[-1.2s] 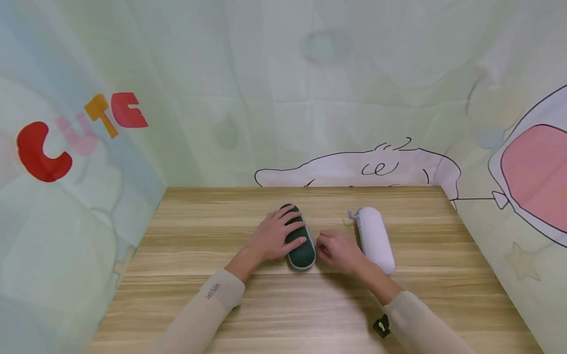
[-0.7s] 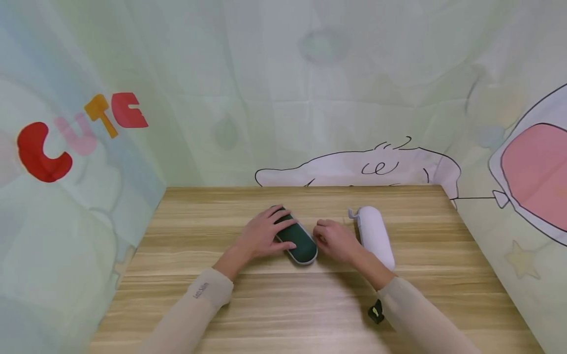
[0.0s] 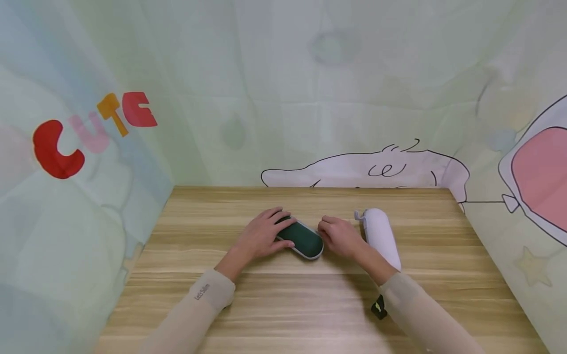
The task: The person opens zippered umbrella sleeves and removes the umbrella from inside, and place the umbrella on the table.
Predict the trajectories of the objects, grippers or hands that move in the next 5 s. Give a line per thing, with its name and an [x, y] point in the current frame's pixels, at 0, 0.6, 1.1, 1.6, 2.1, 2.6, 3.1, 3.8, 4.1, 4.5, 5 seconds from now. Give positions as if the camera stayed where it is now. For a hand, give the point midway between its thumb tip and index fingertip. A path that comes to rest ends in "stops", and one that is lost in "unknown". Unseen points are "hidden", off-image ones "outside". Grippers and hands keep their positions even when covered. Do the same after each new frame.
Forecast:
right hand: [309, 233] [314, 236] [317, 237] [317, 239] [320, 242] [319, 244] [319, 245] [316, 249] [315, 251] [313, 254] [312, 255]

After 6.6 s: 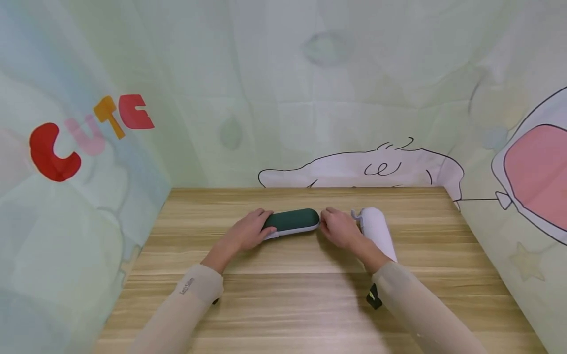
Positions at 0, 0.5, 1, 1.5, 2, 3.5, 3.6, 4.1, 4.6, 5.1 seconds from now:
right hand: [312, 223] [307, 221] [307, 224] [303, 229] [300, 230] [291, 231] [292, 231] [289, 231] [286, 231] [283, 231]

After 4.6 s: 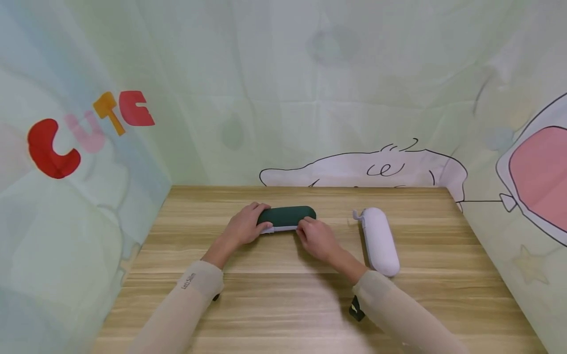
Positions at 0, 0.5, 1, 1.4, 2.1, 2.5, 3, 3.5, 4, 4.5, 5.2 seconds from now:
right hand: [287, 231] [284, 231] [282, 231] [280, 231] [276, 232] [275, 233] [272, 233] [271, 233] [278, 227] [289, 214] [298, 205]

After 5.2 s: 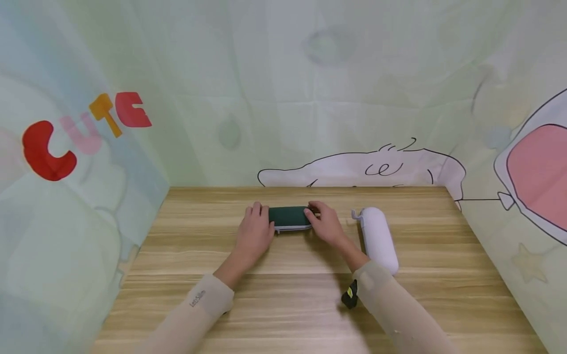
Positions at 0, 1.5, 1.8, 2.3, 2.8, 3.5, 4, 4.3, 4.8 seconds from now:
dark green zippered umbrella case: [288, 218] [277, 226] [274, 226] stops
right hand: [296, 205] [273, 232] [267, 235] [271, 230] [275, 223] stops

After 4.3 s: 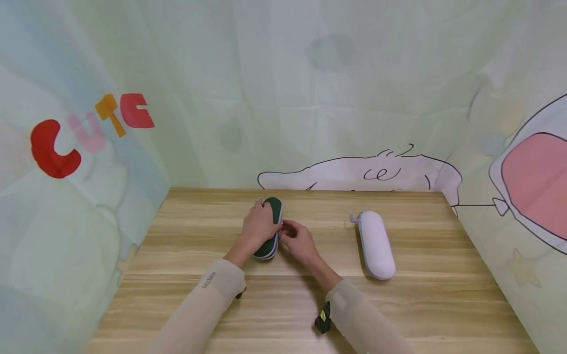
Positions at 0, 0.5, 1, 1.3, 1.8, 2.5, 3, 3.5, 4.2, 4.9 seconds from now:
left hand: [264, 214] [263, 210] [261, 209] [259, 209] [253, 206] [244, 207] [241, 207] [236, 204] [230, 209] [227, 214]

